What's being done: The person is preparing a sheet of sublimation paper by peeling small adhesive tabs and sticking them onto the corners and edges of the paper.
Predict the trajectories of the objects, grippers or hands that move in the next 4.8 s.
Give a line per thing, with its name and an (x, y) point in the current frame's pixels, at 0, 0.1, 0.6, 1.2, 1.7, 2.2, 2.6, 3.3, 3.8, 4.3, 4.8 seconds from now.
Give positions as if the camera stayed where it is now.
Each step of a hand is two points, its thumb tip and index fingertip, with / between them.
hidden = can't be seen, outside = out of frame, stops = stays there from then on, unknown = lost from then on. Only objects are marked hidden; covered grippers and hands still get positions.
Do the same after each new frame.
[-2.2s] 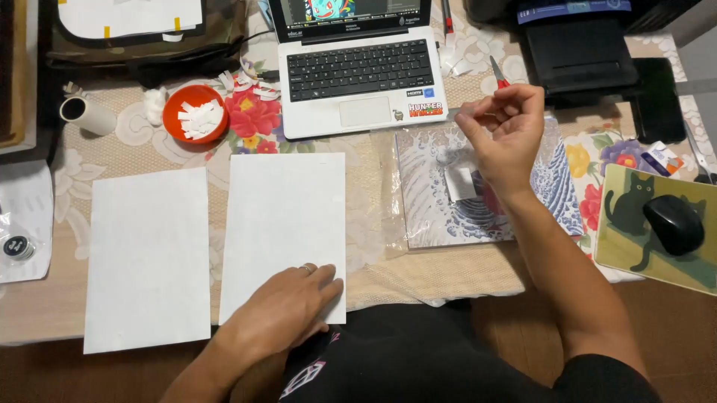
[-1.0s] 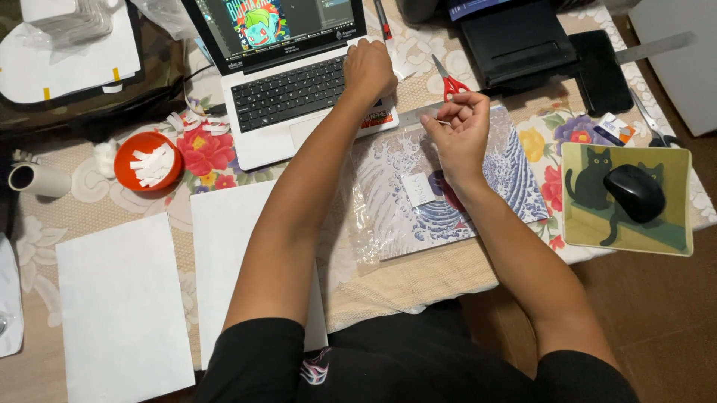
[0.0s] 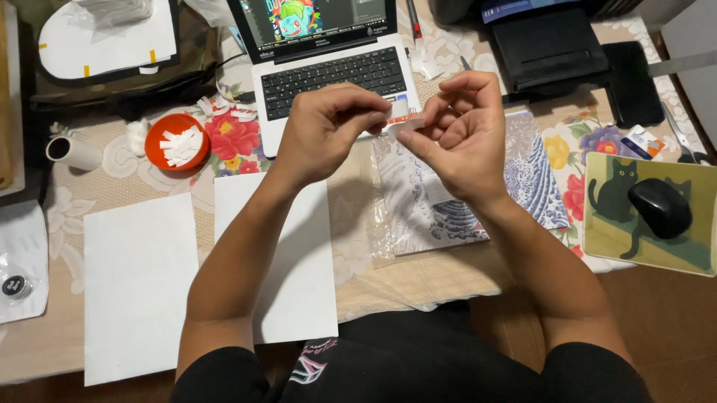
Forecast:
small translucent adhesive tab: (403, 125) (393, 130) (369, 130) (376, 139) (374, 145) (374, 146) (375, 146) (377, 148) (374, 152) (376, 152) (382, 150)
small white backing paper strip: (398, 107) (391, 112) (352, 129) (355, 123) (355, 124) (356, 125) (357, 126) (360, 134) (361, 139) stops
left hand: (382, 116)/(389, 112) (361, 117)/(382, 118) (341, 131)/(353, 127) (348, 150)/(313, 127) (350, 156)/(308, 135) (348, 156)/(312, 141) (351, 157)/(313, 143) (352, 158)/(317, 149) (348, 160)/(318, 153) (351, 166)/(318, 153) (357, 167)/(318, 149)
right hand: (400, 134)/(446, 91) (388, 137)/(436, 87) (369, 141)/(417, 82) (369, 150)/(420, 86) (366, 156)/(415, 90) (364, 157)/(415, 90) (365, 156)/(417, 93) (366, 156)/(420, 91) (363, 159)/(417, 93) (363, 161)/(414, 95) (368, 159)/(413, 92)

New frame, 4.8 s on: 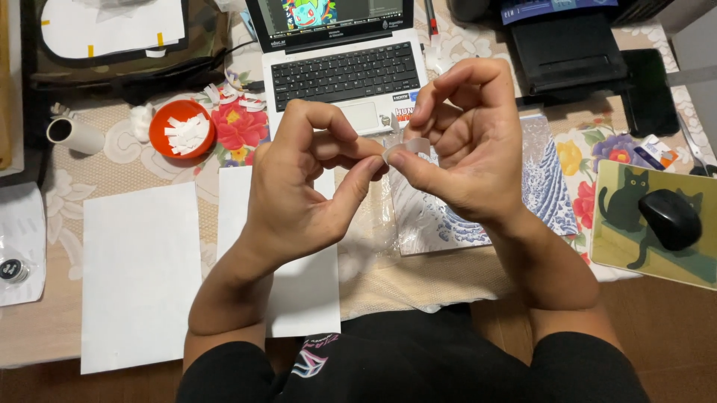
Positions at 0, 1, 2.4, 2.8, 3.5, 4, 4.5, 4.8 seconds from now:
small translucent adhesive tab: (408, 148) (402, 155) (410, 166) (411, 156) (407, 151) (442, 161) (436, 181) (449, 161)
small white backing paper strip: (393, 133) (382, 166) (392, 157) (396, 144) (413, 128) (449, 146) (455, 154) (460, 159)
left hand: (381, 164)/(344, 143) (379, 171)/(338, 145) (382, 179)/(340, 157) (396, 173)/(349, 151) (388, 158)/(338, 139) (414, 181)/(364, 176) (425, 198)/(381, 188) (437, 200)/(406, 165)
right hand: (391, 156)/(444, 89) (394, 171)/(414, 101) (387, 175)/(447, 118) (392, 171)/(453, 108) (390, 175)/(390, 133) (432, 163)/(410, 160) (465, 153)/(436, 173) (436, 168)/(435, 167)

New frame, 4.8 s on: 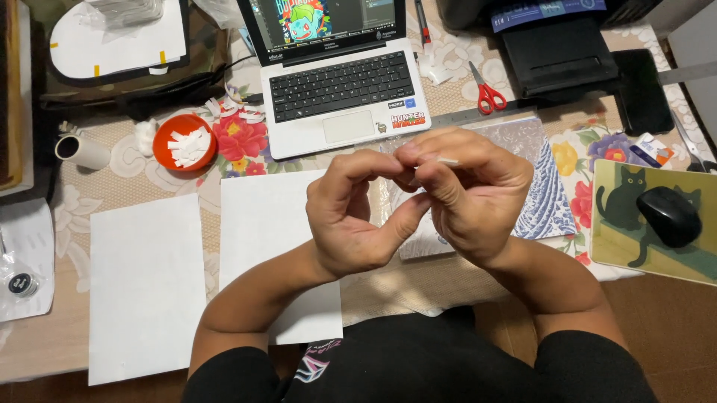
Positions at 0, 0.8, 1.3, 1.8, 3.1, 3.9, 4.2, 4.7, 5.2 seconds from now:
small translucent adhesive tab: (438, 163) (430, 171) (418, 163) (422, 169) (417, 160) (428, 168) (429, 169) (428, 167) (419, 162)
small white backing paper strip: (448, 161) (435, 168) (423, 161) (426, 166) (410, 151) (417, 146) (419, 156) stops
left hand: (429, 202)/(396, 169) (419, 188)/(408, 183) (395, 175)/(395, 177) (400, 179)/(402, 179) (405, 174)/(406, 162) (403, 177)/(409, 153) (406, 180)/(412, 157) (405, 177)/(407, 166) (396, 169)/(398, 165)
right hand: (425, 170)/(425, 169) (417, 213)/(418, 164) (440, 194)/(428, 116) (432, 191)/(460, 162) (418, 163)/(452, 169) (428, 174)/(471, 179) (433, 173)/(473, 177) (434, 169)/(467, 152) (411, 171)/(460, 140)

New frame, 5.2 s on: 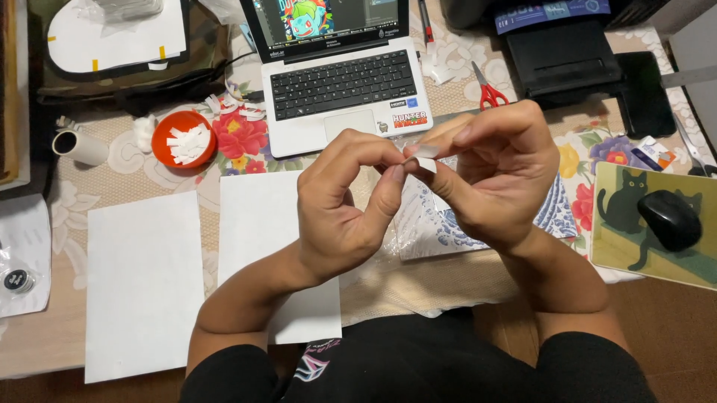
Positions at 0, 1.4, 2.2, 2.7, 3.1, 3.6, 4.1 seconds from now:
small translucent adhesive tab: (423, 161) (419, 167) (421, 178) (416, 174) (416, 163) (415, 161) (412, 151)
small white backing paper strip: (426, 151) (424, 147) (424, 174) (419, 171) (440, 145) (421, 156) (415, 148)
left hand: (400, 168)/(402, 164) (407, 172)/(408, 169) (399, 185)/(401, 186) (394, 181)/(397, 182) (420, 181)/(407, 167) (400, 171)/(404, 174) (403, 163)/(402, 164)
right hand: (415, 171)/(466, 139) (416, 181)/(438, 129) (444, 152)/(421, 177) (434, 153)/(420, 173) (431, 147)/(431, 159) (436, 137)/(431, 163) (429, 133)/(424, 159)

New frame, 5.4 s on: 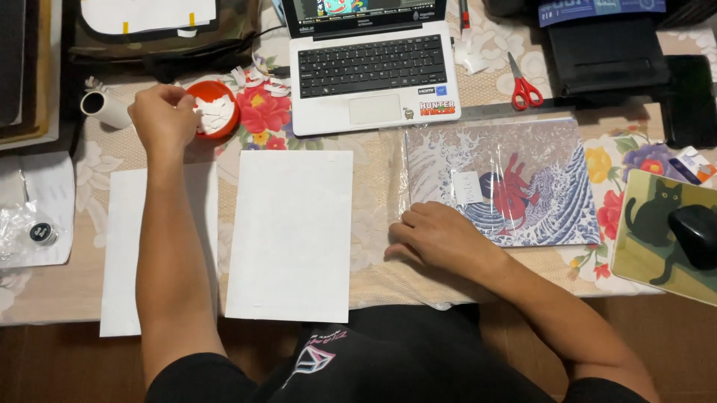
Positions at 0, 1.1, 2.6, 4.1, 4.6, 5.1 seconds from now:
white sublimation paper sheet: (291, 234) (295, 233) (280, 28) (407, 20) (367, 15) (331, 17)
left hand: (193, 101)/(188, 96) (261, 177)/(234, 177) (367, 120)/(362, 114) (395, 88)/(364, 49) (373, 84)/(318, 29) (367, 97)/(284, 37)
right hand: (386, 252)/(402, 236) (336, 169)/(346, 160) (406, 163)/(426, 176) (414, 155)/(435, 179) (420, 178)/(443, 191) (421, 164)/(427, 159)

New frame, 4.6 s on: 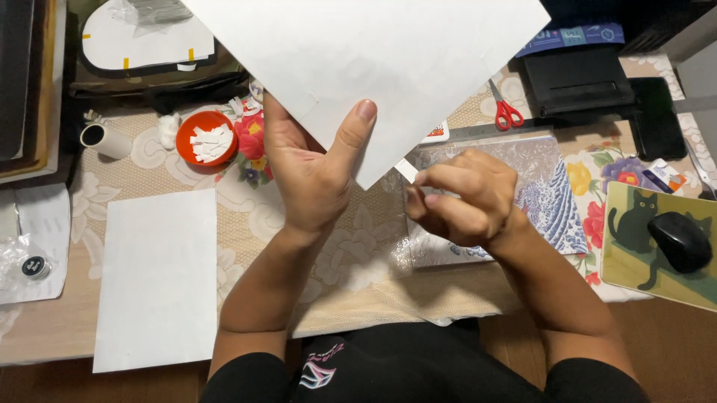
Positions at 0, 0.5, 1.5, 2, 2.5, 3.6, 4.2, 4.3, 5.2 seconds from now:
white sublimation paper sheet: (364, 50) (337, 54) (478, 66) (248, 101) (298, 234) stops
small adhesive tab with white end: (407, 170) (409, 170) (420, 170) (426, 170) (451, 149) (418, 158) (392, 159) (384, 156) (415, 146)
small white backing paper scrap: hidden hidden hidden hidden hidden hidden (254, 102) (251, 101) (397, 130)
left hand: (366, 107)/(314, 60) (362, 118)/(285, 68) (387, 153)/(343, 80) (306, 205)/(209, 154) (341, 268)/(323, 246) (264, 121)/(270, 129) (253, 107)/(253, 88) (246, 105)/(246, 82) (388, 137)/(386, 130)
right hand: (413, 192)/(434, 202) (413, 179)/(418, 174) (422, 171)/(416, 179) (439, 170)/(443, 160) (459, 157)/(465, 146) (422, 165)/(439, 147) (396, 160)/(417, 141) (390, 157)/(407, 136) (404, 156)/(453, 118)

